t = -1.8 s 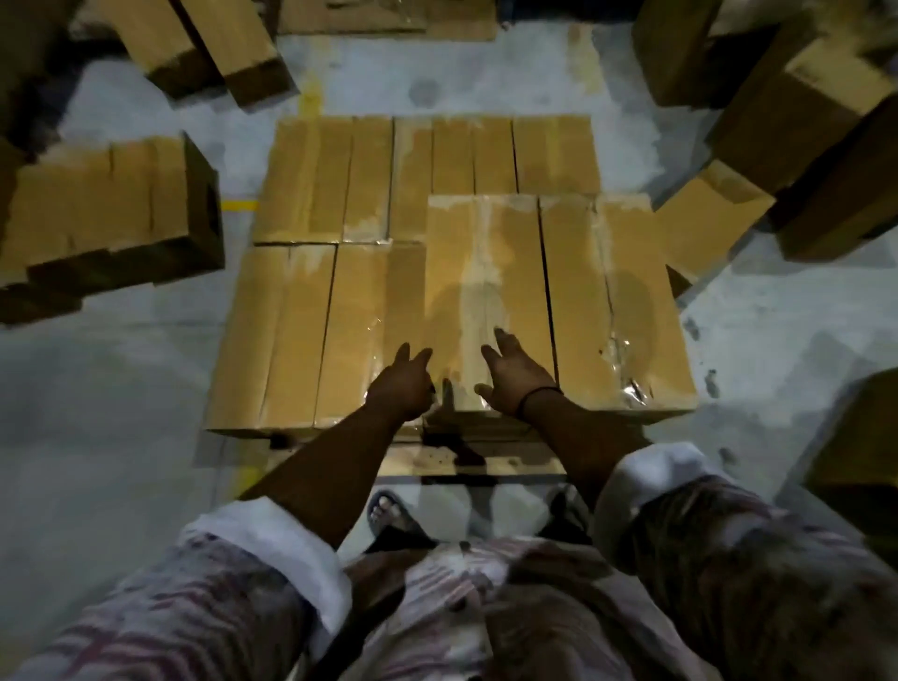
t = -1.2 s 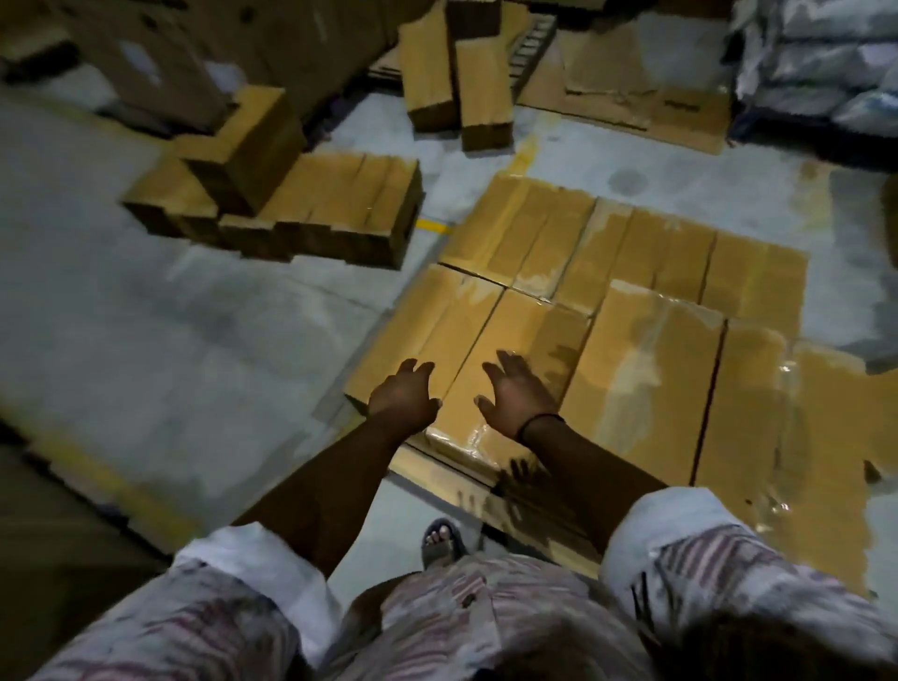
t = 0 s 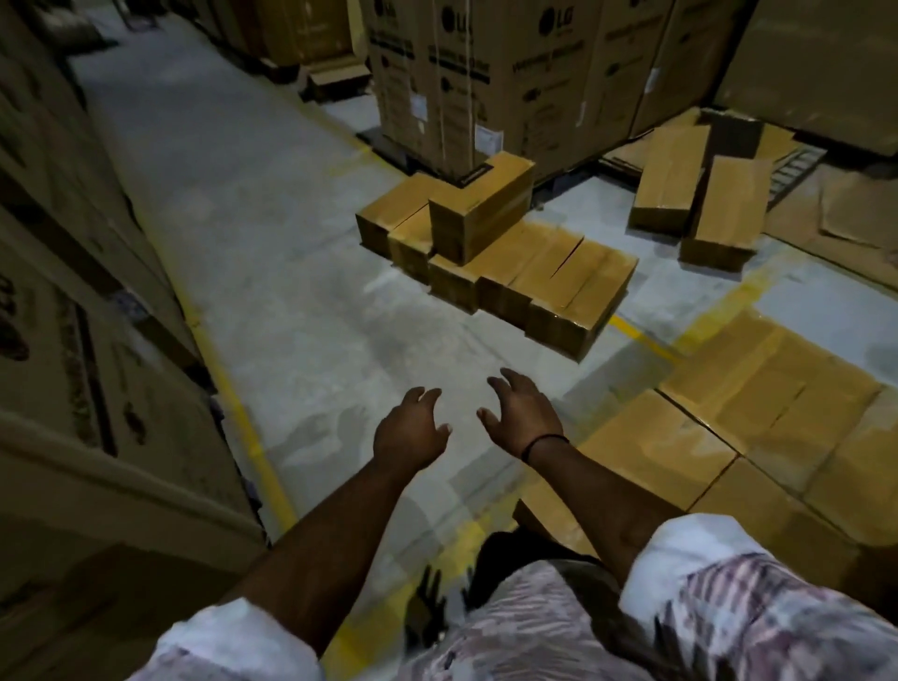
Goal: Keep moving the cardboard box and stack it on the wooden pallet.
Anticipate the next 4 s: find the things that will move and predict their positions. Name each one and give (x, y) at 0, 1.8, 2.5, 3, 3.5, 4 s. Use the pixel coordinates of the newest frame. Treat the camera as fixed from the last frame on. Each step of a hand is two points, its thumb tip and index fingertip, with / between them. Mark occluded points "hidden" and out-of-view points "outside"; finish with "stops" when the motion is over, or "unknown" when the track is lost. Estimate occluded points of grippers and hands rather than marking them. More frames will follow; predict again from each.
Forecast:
taped brown cardboard box: (581, 295) (581, 295) (581, 295) (582, 292) (610, 287) (651, 236)
left hand: (451, 424)/(437, 387) (514, 201)/(519, 198) (577, 256)/(572, 258) (575, 275)/(571, 264) (608, 260)/(607, 251) (657, 188)/(661, 191)
right hand: (481, 409)/(494, 377) (556, 208)/(572, 211) (598, 270)/(609, 270) unknown

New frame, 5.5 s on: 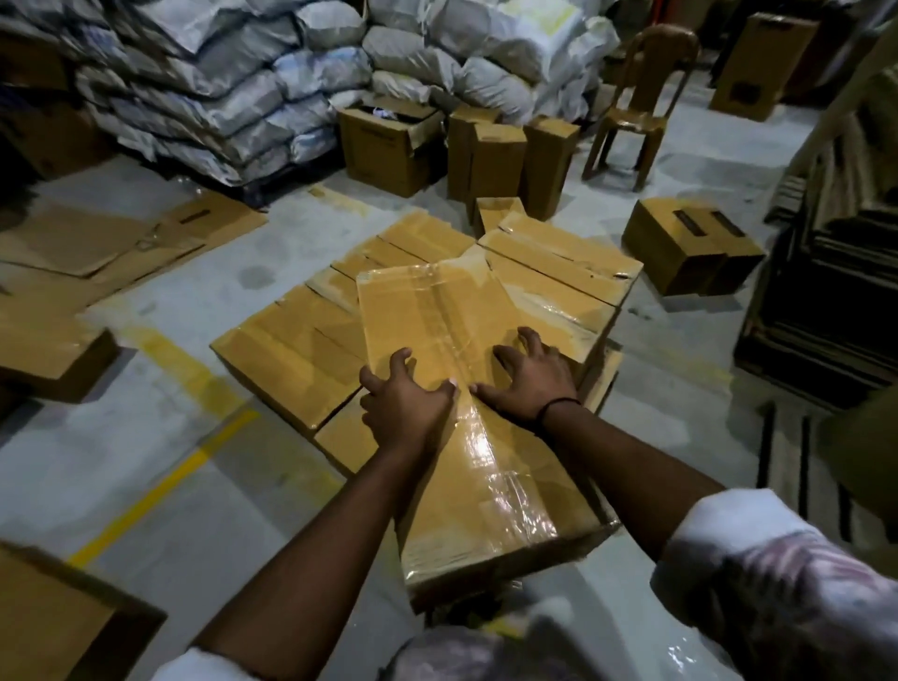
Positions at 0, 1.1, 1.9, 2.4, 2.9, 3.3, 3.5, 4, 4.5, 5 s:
taped brown cardboard box: (470, 414) (492, 369) (472, 361) (471, 357) (467, 359) (463, 364) (463, 364) (455, 361) stops
left hand: (452, 380)/(408, 354) (496, 343)/(461, 340) (535, 408)/(486, 391) (551, 408)/(503, 396) (553, 421)/(509, 401) (542, 431)/(507, 404) (540, 435)/(505, 404) (593, 413)/(560, 397) (619, 382)/(597, 374) (580, 395)/(556, 398)
right hand: (470, 387)/(496, 350) (516, 338)/(504, 319) (568, 380)/(541, 344) (583, 377)/(544, 346) (585, 375)/(546, 348) (571, 359)/(543, 348) (583, 368)/(544, 350) (608, 378)/(577, 355) (605, 357)/(579, 337) (568, 382)/(534, 371)

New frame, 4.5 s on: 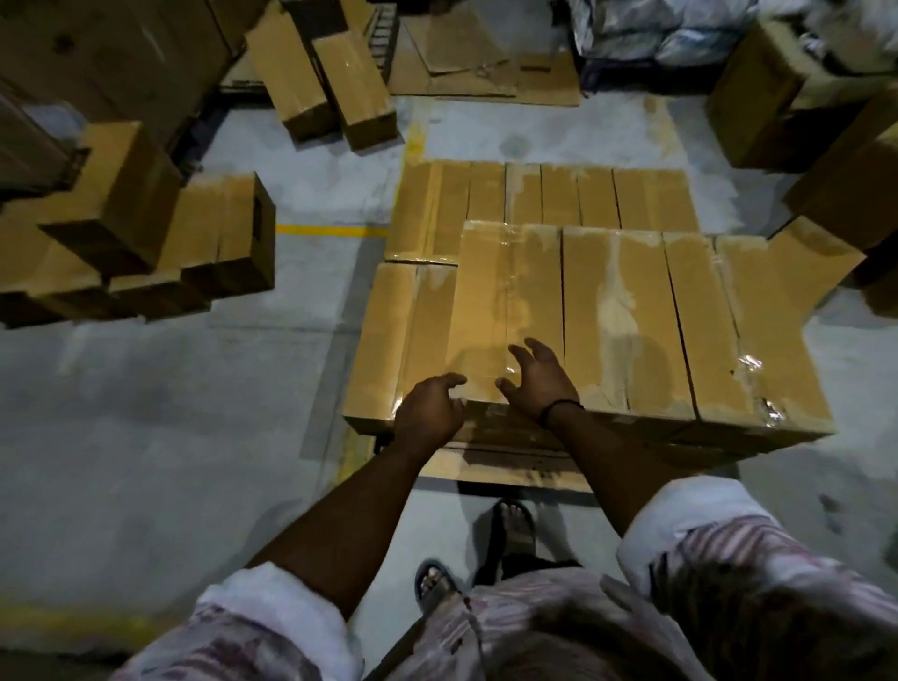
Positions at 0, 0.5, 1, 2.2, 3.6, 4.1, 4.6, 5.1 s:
taped brown cardboard box: (227, 232) (227, 232) (227, 232) (227, 232) (227, 232) (230, 229) (232, 232) (242, 200)
left hand: (464, 399)/(464, 377) (391, 350)/(381, 335) (219, 373)/(208, 363) (36, 233)/(37, 231) (150, 182)/(155, 179) (206, 217)/(198, 213) (204, 210)/(189, 214) (213, 180)/(204, 171)
right hand: (499, 380)/(514, 347) (414, 343)/(414, 312) (248, 348)/(247, 321) (76, 209)/(96, 202) (185, 177)/(202, 178) unknown

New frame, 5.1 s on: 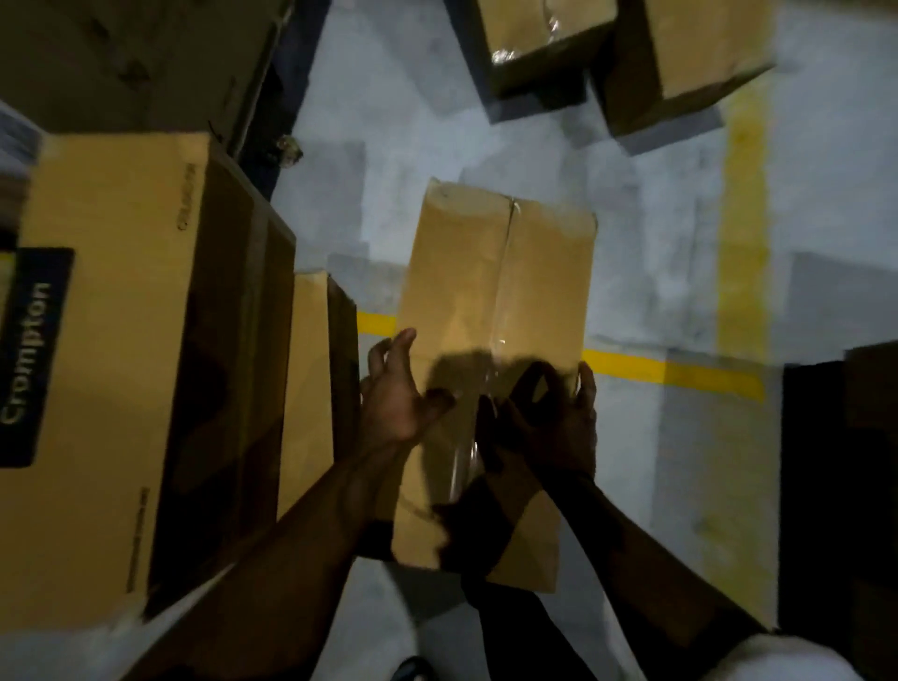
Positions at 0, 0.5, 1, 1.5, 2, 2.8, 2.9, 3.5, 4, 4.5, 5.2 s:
taped brown cardboard box: (488, 386) outside hidden hidden hidden hidden hidden outside outside outside outside

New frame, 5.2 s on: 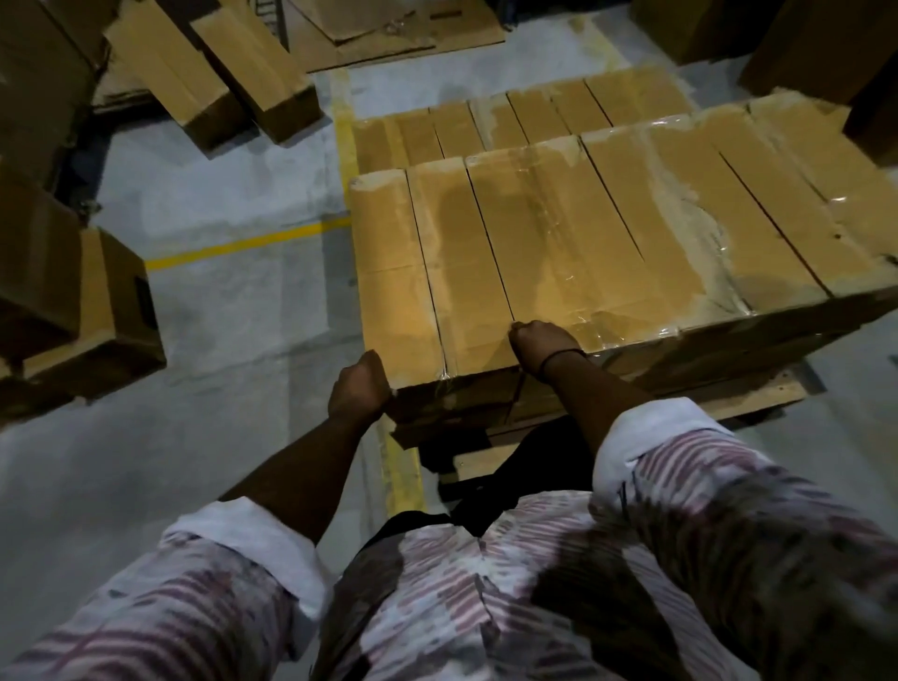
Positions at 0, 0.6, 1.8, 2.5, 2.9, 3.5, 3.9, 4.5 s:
taped brown cardboard box: (428, 274) (429, 272) (429, 275) (436, 290) (447, 305) (430, 299) (443, 295) (432, 278)
left hand: (394, 392)/(376, 367) (397, 382)/(377, 373) (398, 383)/(371, 389) (362, 272)/(339, 287) (377, 238)/(376, 271) (341, 220)/(333, 208) (348, 252)/(343, 245) (271, 228)/(274, 213)
right hand: (534, 354)/(524, 332) (522, 372)/(526, 340) (511, 378)/(515, 336) (475, 295)/(491, 274) (446, 256)/(476, 241) (405, 240)/(442, 226) (353, 273)/(395, 261) (302, 232)/(348, 204)

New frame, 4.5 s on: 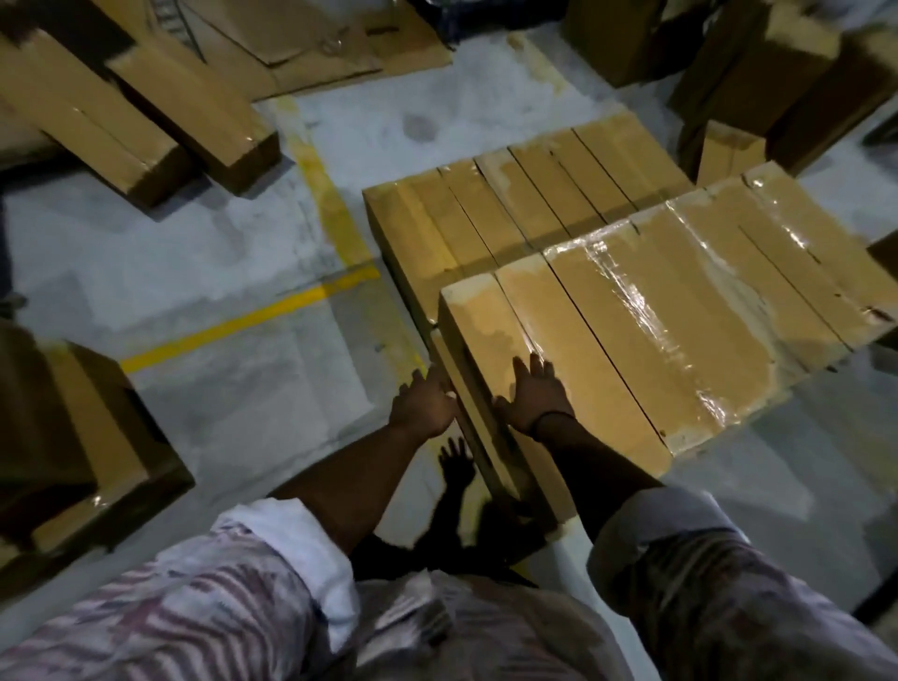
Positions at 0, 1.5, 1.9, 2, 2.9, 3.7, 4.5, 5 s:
left hand: (450, 392)/(429, 367) (385, 378)/(382, 360) (552, 483)/(534, 459) (611, 506)/(588, 474) outside outside/(896, 325) (871, 280)/(835, 274) (826, 260)/(787, 268)
right hand: (494, 397)/(518, 357) (420, 391)/(459, 358) (615, 506)/(661, 471) (673, 528)/(720, 493) outside outside (896, 248)/(882, 268) (824, 257)/(808, 269)

